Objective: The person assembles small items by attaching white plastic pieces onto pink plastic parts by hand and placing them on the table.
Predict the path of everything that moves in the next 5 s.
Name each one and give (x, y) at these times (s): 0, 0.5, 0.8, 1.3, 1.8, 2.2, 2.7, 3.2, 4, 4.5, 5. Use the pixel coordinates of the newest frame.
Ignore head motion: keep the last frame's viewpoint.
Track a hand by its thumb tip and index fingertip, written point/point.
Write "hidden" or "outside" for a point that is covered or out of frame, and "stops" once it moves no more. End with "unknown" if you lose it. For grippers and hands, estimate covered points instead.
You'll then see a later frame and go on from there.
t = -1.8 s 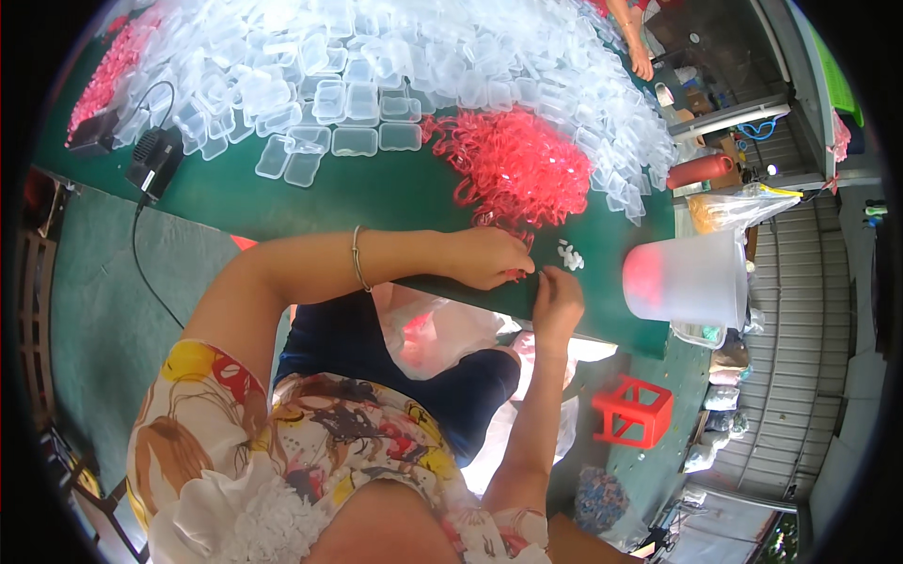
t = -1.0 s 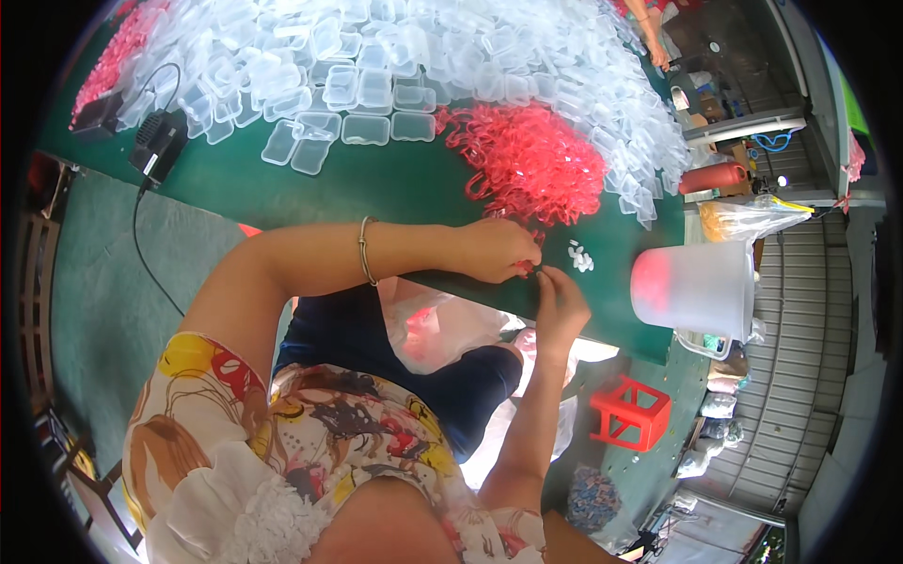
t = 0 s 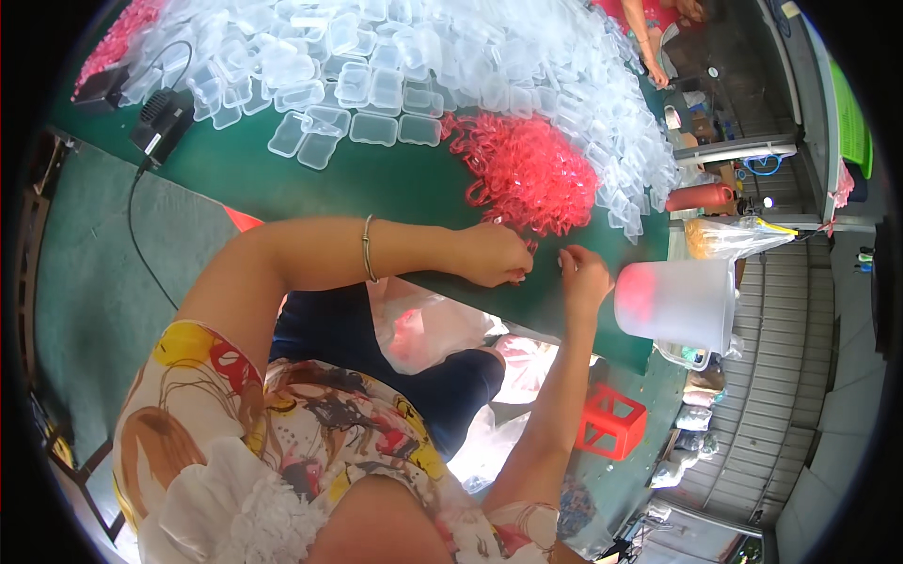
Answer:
right hand: (568, 251)/(573, 252) (547, 283)/(548, 282) (534, 286)/(537, 283) (520, 282)/(524, 279) (515, 275)/(522, 265) (535, 292)/(539, 283) (563, 264)/(566, 260) (540, 288)/(541, 282) (523, 278)/(529, 277) (574, 257)/(576, 255) (546, 286)/(547, 281)

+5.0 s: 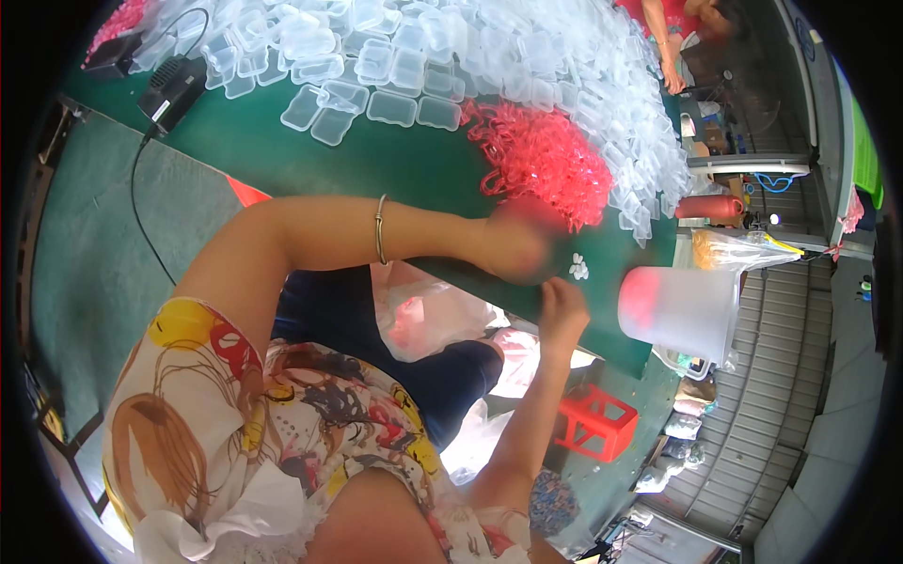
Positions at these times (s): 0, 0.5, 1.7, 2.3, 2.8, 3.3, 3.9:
left hand: (526, 275)/(528, 267) (524, 276)/(525, 268) (549, 273)/(549, 266) (531, 267)/(539, 261) (525, 266)/(536, 261) (523, 272)/(529, 265) (520, 271)/(527, 265)
right hand: (552, 283)/(554, 278) (530, 281)/(533, 279) (566, 271)/(570, 264) (579, 264)/(583, 258) (555, 282)/(557, 274) (531, 279)/(535, 276) (525, 276)/(529, 271)

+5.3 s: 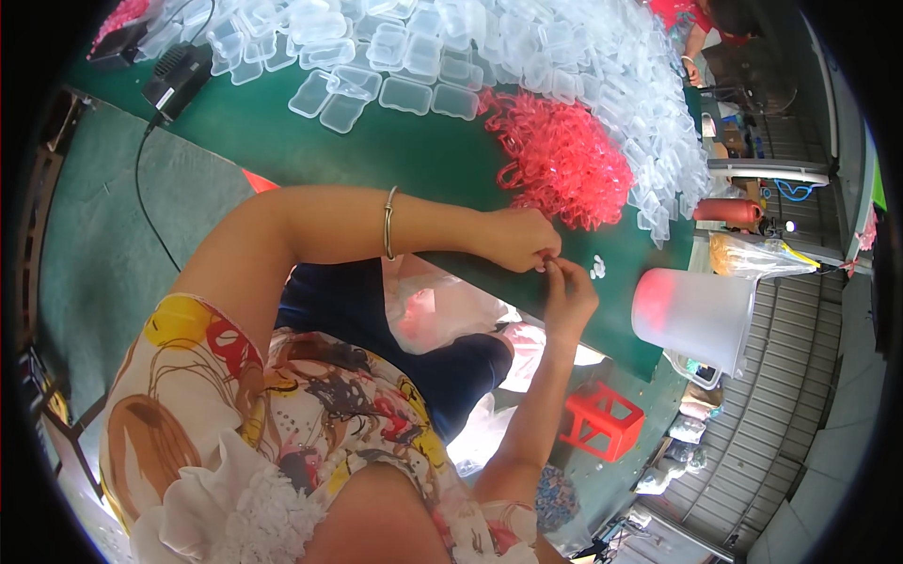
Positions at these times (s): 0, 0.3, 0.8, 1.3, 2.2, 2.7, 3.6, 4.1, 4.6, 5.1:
bunch of pink plastic parts: (545, 255) (545, 258) (547, 207) (544, 210) (555, 245) (543, 254) stops
left hand: (539, 266)/(546, 259) (542, 270)/(546, 262) (586, 183)/(589, 200) (580, 180)/(576, 196) (557, 269)/(574, 262) (538, 264)/(550, 257) stops
right hand: (553, 264)/(557, 262) (550, 264)/(555, 263) (545, 250)/(552, 242) (560, 259)/(560, 252) (587, 271)/(570, 261) (601, 259)/(604, 256) (553, 268)/(559, 267) (568, 272)/(570, 271) (592, 280)/(597, 273) (562, 288)/(564, 285)

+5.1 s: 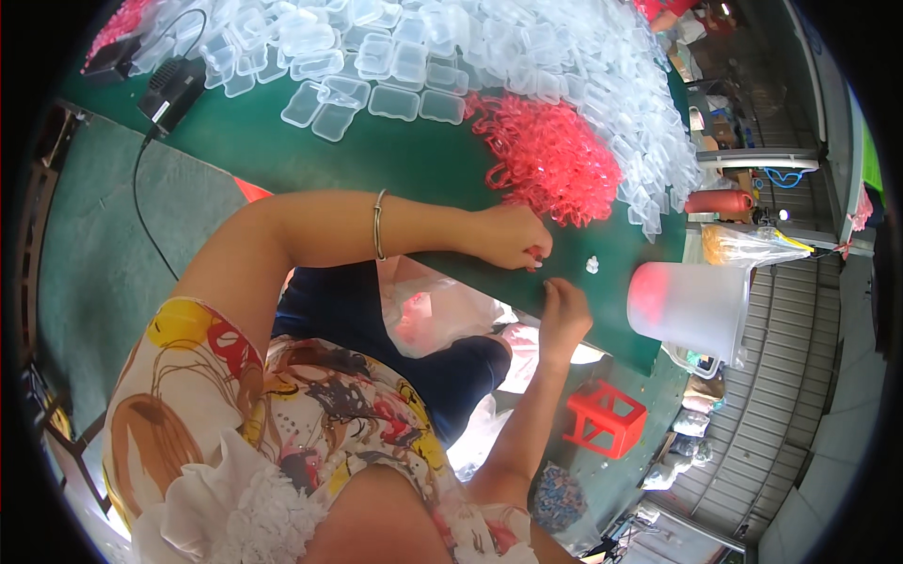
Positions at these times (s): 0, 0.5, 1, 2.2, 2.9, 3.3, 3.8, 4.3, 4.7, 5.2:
right hand: (554, 284)/(556, 282) (547, 273)/(550, 271) (533, 269)/(536, 266) (558, 270)/(560, 269) (589, 265)/(592, 263) (586, 264)/(587, 261) (579, 258)/(582, 253) (583, 249)/(584, 243) (568, 277)/(570, 266) (555, 276)/(556, 269)

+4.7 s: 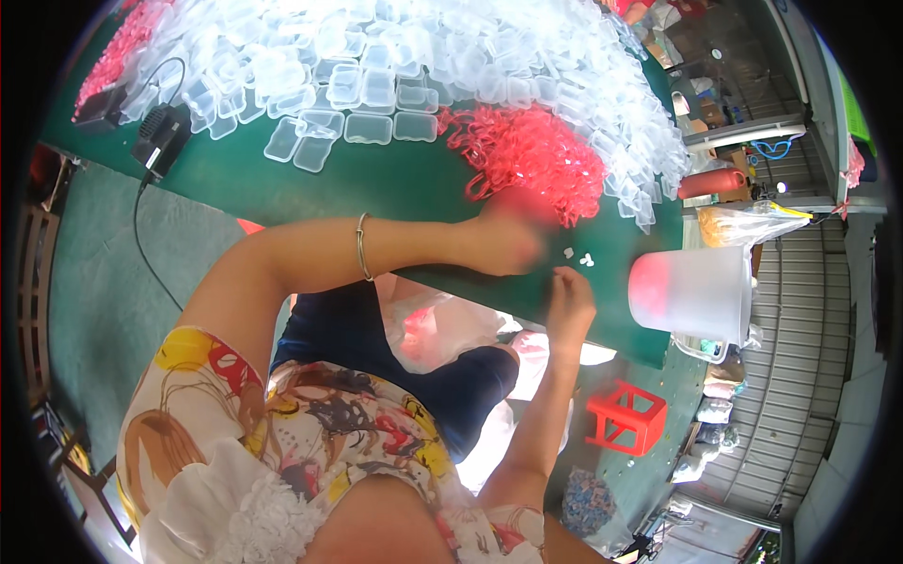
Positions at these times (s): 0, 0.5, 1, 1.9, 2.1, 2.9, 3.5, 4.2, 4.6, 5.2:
bunch of pink plastic parts: (528, 254) (526, 252) (526, 251) (524, 255) (528, 252) (526, 252) (519, 253) (522, 194) (517, 199) (519, 206)
left hand: (519, 268)/(535, 256) (518, 270)/(526, 256) (517, 266)/(524, 256) (524, 268)/(527, 256) (525, 267)/(526, 254) (522, 268)/(525, 257) (517, 264)/(524, 254) (542, 167)/(555, 173) (543, 178)/(556, 181) (547, 189)/(557, 188)
right hand: (561, 278)/(561, 268) (548, 279)/(549, 272) (537, 266)/(542, 260) (572, 255)/(574, 249) (574, 249)/(575, 246) (536, 272)/(538, 272) (519, 270)/(525, 267) (521, 252)/(522, 240) (511, 232)/(513, 230) (515, 232)/(514, 224)

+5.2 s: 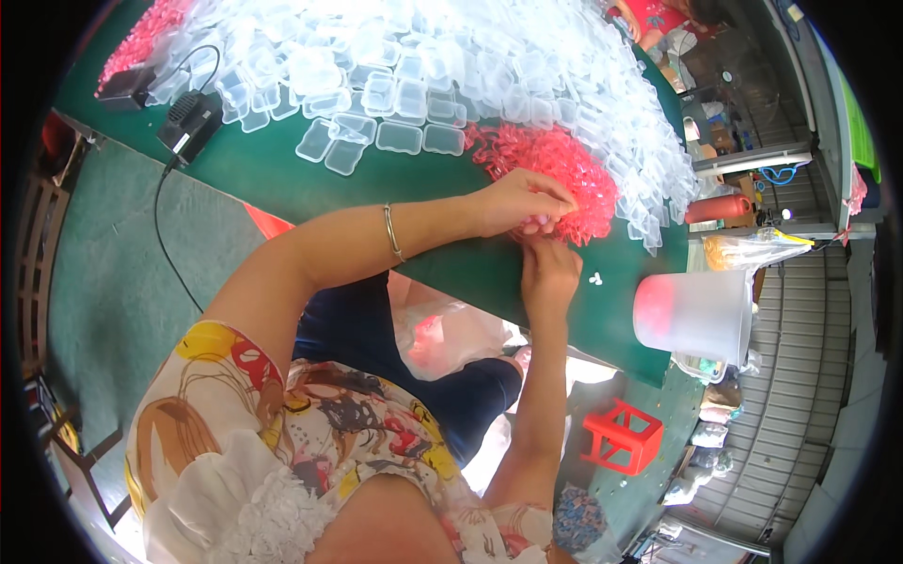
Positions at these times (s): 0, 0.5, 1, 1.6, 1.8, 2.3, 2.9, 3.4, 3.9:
bunch of pink plastic parts: (538, 221) (542, 257) (536, 260) (535, 261) (534, 260) (531, 259) (537, 262) stops
small white plastic piece: (591, 281) (591, 281) (591, 281) (591, 281) (591, 281) (591, 281) (582, 276) (548, 271) hidden
left hand: (565, 207)/(574, 206) (541, 275)/(555, 265) (535, 276)/(540, 264) stops
right hand: (531, 246)/(531, 238) (552, 281)/(556, 277) (562, 286)/(564, 278) (546, 287)/(551, 287) (543, 282)/(550, 282) (534, 282)/(538, 278) (584, 281)/(585, 278) (554, 276)/(560, 273) (540, 271)/(547, 269)

